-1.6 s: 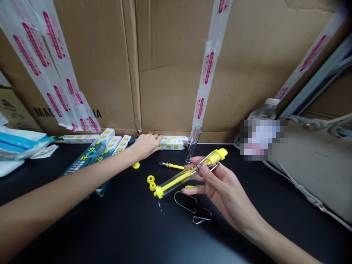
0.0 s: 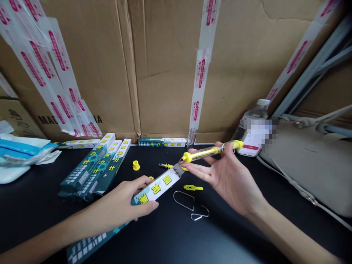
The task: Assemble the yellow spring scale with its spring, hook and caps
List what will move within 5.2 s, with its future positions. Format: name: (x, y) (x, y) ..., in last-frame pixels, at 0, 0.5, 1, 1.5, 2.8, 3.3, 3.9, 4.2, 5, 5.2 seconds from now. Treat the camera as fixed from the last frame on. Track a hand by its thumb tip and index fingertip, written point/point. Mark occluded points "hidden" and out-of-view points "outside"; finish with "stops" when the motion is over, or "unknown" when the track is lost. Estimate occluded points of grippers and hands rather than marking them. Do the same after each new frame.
assembled yellow spring scale: (212, 151) (217, 152) (223, 153) (215, 156) (196, 164) (185, 176) (191, 170) (191, 171) (187, 180) (182, 178)
left hand: (159, 202)/(157, 192) (155, 204)/(154, 191) (163, 197)/(157, 189) (162, 199)/(158, 190) (161, 208)/(157, 192) (161, 211)/(156, 190) (162, 210)/(157, 194) (162, 210)/(156, 195) (161, 211)/(156, 194) (162, 208)/(157, 193)
right hand: (222, 140)/(215, 145) (230, 140)/(219, 147) (235, 146)/(222, 150) (227, 147)/(213, 151) (207, 151)/(200, 157) (188, 172)/(190, 155) (186, 172)/(190, 156) (185, 177)/(185, 162) (182, 187)/(189, 184) (183, 182)/(180, 178)

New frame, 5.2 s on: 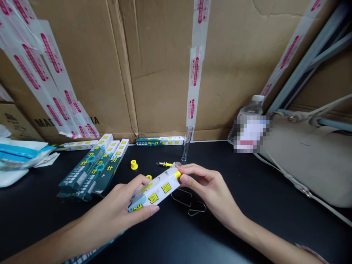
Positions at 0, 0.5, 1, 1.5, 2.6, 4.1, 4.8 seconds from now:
long teal and white carton: (132, 207) (132, 205) (131, 204) (131, 205) (131, 206) (101, 156) (99, 166)
left hand: (158, 204)/(155, 191) (159, 202)/(154, 190) (160, 201)/(155, 188) (159, 203)/(155, 189) (158, 202)/(153, 187) (121, 141)/(110, 136) (119, 145)/(112, 135)
right hand: (178, 178)/(175, 175) (172, 186)/(173, 180) (174, 182)/(175, 164) (175, 183)/(171, 174) (175, 180)/(171, 168) (172, 199)/(163, 179) (168, 211)/(159, 200)

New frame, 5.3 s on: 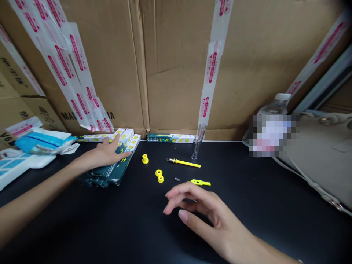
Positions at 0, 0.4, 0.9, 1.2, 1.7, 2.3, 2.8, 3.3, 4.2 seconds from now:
left hand: (133, 151)/(118, 134) (139, 157)/(126, 134) (141, 153)/(128, 131) (150, 152)/(147, 131) (144, 171)/(157, 157) (139, 165)/(141, 150) (126, 158)/(129, 150) (145, 175)/(148, 154) (119, 194)/(131, 158)
right hand: (178, 208)/(167, 199) (177, 211)/(165, 201) (184, 192)/(173, 187) (195, 168)/(189, 169) (192, 165)/(185, 161) (191, 166)/(184, 164) (190, 167)/(183, 163) stops

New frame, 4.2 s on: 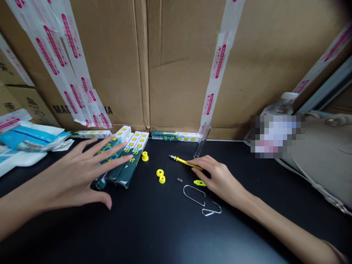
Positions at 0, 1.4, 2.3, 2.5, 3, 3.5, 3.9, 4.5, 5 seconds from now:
yellow rod with spring: (186, 163) (189, 164) (189, 180) (189, 183) (165, 177) (163, 176) (164, 177) (171, 184) (171, 186)
yellow ring cap: (160, 173) (160, 173) (160, 173) (160, 173) (160, 173) (175, 171) (188, 169) (191, 178) (187, 183)
left hand: (117, 197)/(130, 157) (177, 213)/(174, 216) (180, 189)/(178, 194) (181, 190)/(183, 189) (151, 180)/(158, 180) (156, 182)/(161, 181) (158, 183)/(163, 181) (163, 188)/(166, 191) (164, 189)/(165, 192)
right hand: (194, 169)/(186, 163) (194, 166)/(188, 162) (201, 181)/(189, 178) (198, 186)/(185, 184) (184, 180)/(177, 177) (172, 169)/(159, 174) (189, 171)/(183, 157) (191, 184)/(195, 163) (186, 191)/(187, 178)

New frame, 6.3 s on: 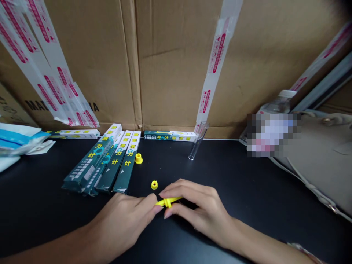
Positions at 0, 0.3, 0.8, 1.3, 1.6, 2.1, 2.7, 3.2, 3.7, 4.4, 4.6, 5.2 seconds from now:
yellow rod with spring: (161, 203) (162, 203) (162, 200) (158, 196) (157, 194) (150, 189) (152, 192) (152, 195) (156, 191) (150, 198) (151, 199) (152, 203)
yellow ring cap: (168, 202) (169, 200) (169, 197) (163, 194) (161, 193) (156, 186) (148, 193) (144, 196) hidden hidden hidden hidden
metal S-shaped hook: (205, 221) (205, 221) (205, 221) (205, 221) (205, 221) (205, 221) (201, 228) (195, 226) (183, 192) (189, 192) (190, 192) (180, 198)
left hand: (158, 206)/(153, 216) (158, 206)/(149, 218) (155, 203)/(151, 218) (149, 200)/(159, 209) (151, 197)/(157, 205) (155, 195)/(151, 202) (151, 194)/(157, 193) (153, 193)/(152, 201) (148, 192)/(159, 200) (154, 197)/(152, 200) (156, 197)/(155, 202) (162, 205)/(159, 207)
right hand: (165, 217)/(160, 201) (170, 204)/(166, 205) (166, 209)/(165, 193) (171, 209)/(165, 186) (198, 179)/(193, 178) (192, 198)/(182, 187) (202, 228)/(208, 230) (206, 214)/(202, 225) (182, 190)/(173, 182) (185, 196)/(180, 199) (185, 196)/(185, 197) (181, 201)/(192, 205)

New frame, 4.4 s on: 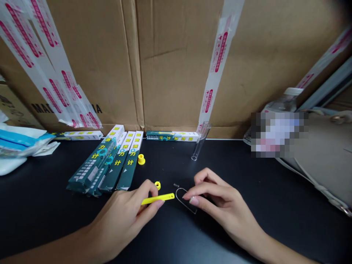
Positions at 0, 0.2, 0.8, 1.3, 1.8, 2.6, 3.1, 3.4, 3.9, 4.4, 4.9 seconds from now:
yellow rod with spring: (153, 199) (154, 200) (155, 205) (156, 204) (158, 207) (158, 205) (159, 204) (158, 202) (159, 202) (159, 210) (159, 212)
metal S-shaped hook: (192, 194) (194, 194) (184, 198) (181, 198) (182, 201) (181, 198) (180, 198) (178, 200) (176, 200) (173, 209) (173, 211)
left hand: (156, 198)/(155, 201) (159, 198)/(158, 204) (165, 206)/(162, 208) (164, 205)/(162, 205) (165, 209)/(164, 208) (163, 207)/(162, 209) (162, 204)/(161, 205) (160, 202)/(162, 204) (153, 201)/(170, 194) (165, 211)/(161, 216) (165, 212)/(169, 210)
right hand: (188, 198)/(184, 200) (188, 197)/(189, 199) (185, 203)/(196, 207) (186, 200)/(193, 203) (185, 204)/(191, 205) (183, 200)/(184, 203) (180, 210)/(176, 196) (181, 211)/(173, 198) (182, 207)/(179, 201) (179, 210)/(175, 204) (184, 211)/(174, 204)

